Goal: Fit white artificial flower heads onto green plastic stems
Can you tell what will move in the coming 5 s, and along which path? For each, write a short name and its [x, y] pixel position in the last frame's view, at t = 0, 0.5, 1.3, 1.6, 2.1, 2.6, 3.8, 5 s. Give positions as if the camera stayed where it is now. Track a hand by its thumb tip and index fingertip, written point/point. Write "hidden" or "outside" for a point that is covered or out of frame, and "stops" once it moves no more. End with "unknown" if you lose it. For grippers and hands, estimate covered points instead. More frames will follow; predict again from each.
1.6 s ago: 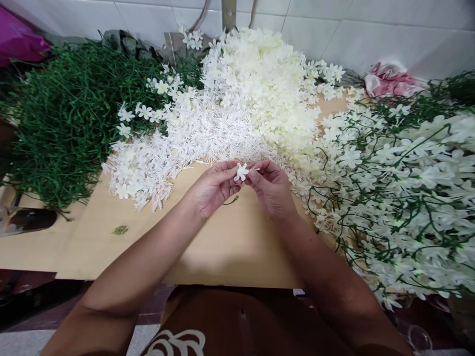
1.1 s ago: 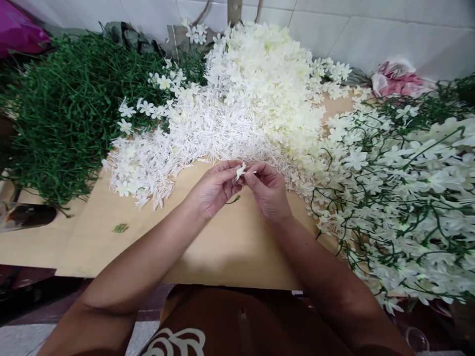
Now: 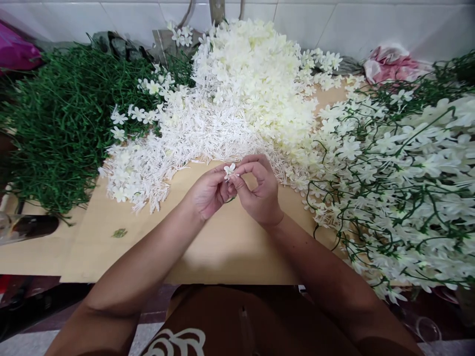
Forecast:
green plastic stem: [226, 200] [226, 200] [217, 194] [219, 196] [218, 194] [215, 195] [222, 201] [219, 201]
white artificial flower head: [230, 172] [234, 181] [246, 173] [243, 172] [240, 173] [236, 178] stops
white artificial flower head: hidden hidden [242, 192] [249, 193] [246, 195] [240, 202] [249, 202] [237, 201]
left hand: [238, 176]/[233, 169] [233, 178]/[235, 176] [229, 177]/[227, 175] [240, 174]/[231, 175] [241, 172]/[231, 176] [241, 177]/[229, 176] [238, 174]/[229, 190] [243, 175]/[230, 191]
right hand: [234, 175]/[236, 179] [237, 181]/[241, 188] [244, 174]/[249, 173] [242, 175]/[247, 174] [238, 178]/[247, 179] [234, 181]/[243, 183] stops

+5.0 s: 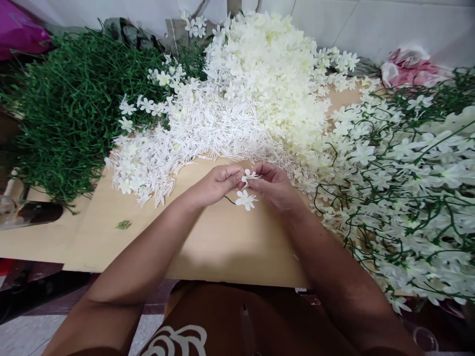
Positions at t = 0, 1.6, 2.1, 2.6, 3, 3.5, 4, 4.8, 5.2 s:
green plastic stem: hidden hidden hidden hidden [219, 153] [212, 218] [228, 200] [240, 208] [240, 208]
left hand: [254, 174]/[238, 189] [240, 164]/[248, 170] unknown

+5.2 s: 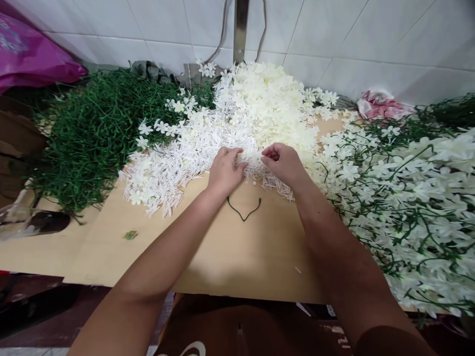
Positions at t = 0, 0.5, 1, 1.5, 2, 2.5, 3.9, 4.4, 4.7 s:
white artificial flower head: hidden [229, 152] [228, 172] [230, 175] [233, 176] stops
left hand: [244, 163]/[244, 153] [234, 154]/[230, 153] [229, 174]/[227, 170] [235, 174]/[233, 173] [240, 175]/[237, 176] [238, 176]/[237, 175] [238, 176]/[235, 182] [236, 180]/[237, 179] [241, 178]/[234, 177]
right hand: [262, 159]/[262, 157] [265, 162]/[262, 164] [274, 170]/[268, 166] [260, 162]/[261, 163] [254, 165]/[254, 153] [245, 166]/[252, 167] [238, 176]/[238, 180] stops

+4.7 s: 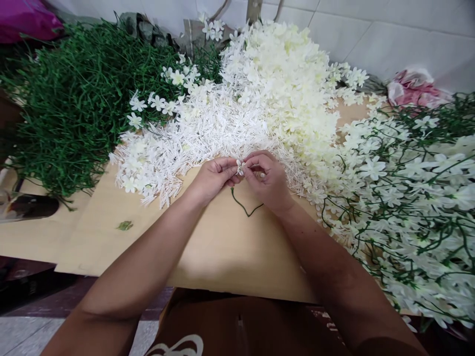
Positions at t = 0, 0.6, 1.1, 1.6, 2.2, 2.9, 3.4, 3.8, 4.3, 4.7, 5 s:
green plastic stem: [249, 215] [249, 215] [249, 215] [249, 215] [249, 215] [249, 215] [249, 215] [249, 215] [249, 215] [245, 217] [235, 217]
white artificial flower head: [240, 167] [242, 167] [238, 169] [241, 166] [238, 166] [238, 172] [241, 170] [240, 173] [245, 168] [248, 170] [251, 171]
left hand: [248, 169]/[240, 167] [244, 168]/[240, 163] [244, 171]/[237, 168] [246, 168]/[238, 167] [245, 167]/[234, 169] [246, 172]/[236, 175] [241, 168]/[234, 173] [244, 169]/[239, 173] [238, 170]/[227, 179] [236, 192]/[229, 195] [232, 187]/[231, 187]
right hand: [244, 168]/[246, 171] [250, 165]/[250, 167] [245, 171]/[245, 175] [231, 175]/[243, 172] [237, 172]/[245, 169] [239, 176]/[244, 171] [242, 172]/[249, 165] [242, 170]/[249, 173] [241, 168]/[249, 168] [247, 172]/[250, 171] [250, 172]/[255, 172]

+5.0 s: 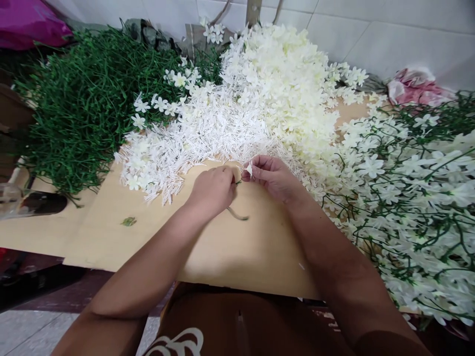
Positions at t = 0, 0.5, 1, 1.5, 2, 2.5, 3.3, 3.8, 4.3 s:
green plastic stem: [235, 214] [225, 204] [221, 195] [215, 199] [209, 201] [210, 201] [215, 203] stops
white artificial flower head: [249, 169] [249, 167] [248, 166] [244, 168] [239, 172] [239, 176] [244, 171] [242, 175] [238, 172]
left hand: [232, 185]/[231, 185] [238, 175]/[237, 174] [240, 164]/[232, 170] [245, 165]/[231, 173] [245, 168]/[230, 174] [246, 172]/[233, 176] [249, 163]/[236, 179] [252, 169]/[233, 183] [252, 167]/[235, 180]
right hand: [249, 169]/[253, 170] [248, 167]/[253, 168] [248, 166]/[253, 169] [244, 166]/[250, 171] [237, 172]/[244, 173] [237, 177]/[244, 177] [244, 171]/[247, 170] [239, 176]/[245, 174] [236, 172]/[245, 174]

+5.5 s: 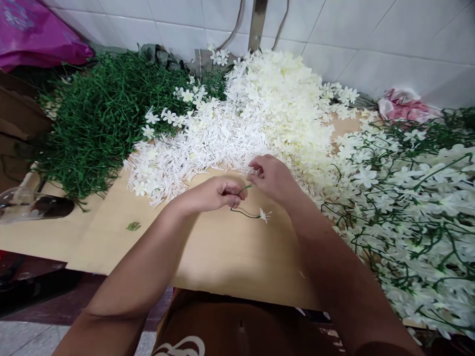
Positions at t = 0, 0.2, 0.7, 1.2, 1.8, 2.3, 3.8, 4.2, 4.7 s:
left hand: [243, 202]/[242, 204] [239, 199]/[235, 204] [192, 152]/[194, 147] [169, 135]/[172, 131] [183, 124]/[184, 119] unknown
right hand: [250, 176]/[249, 171] [250, 172]/[245, 171] [269, 153]/[270, 153] [273, 153]/[273, 155] [275, 151]/[272, 150] [273, 147]/[276, 152] [251, 161]/[257, 165] [246, 163]/[251, 159] [247, 168]/[255, 168]

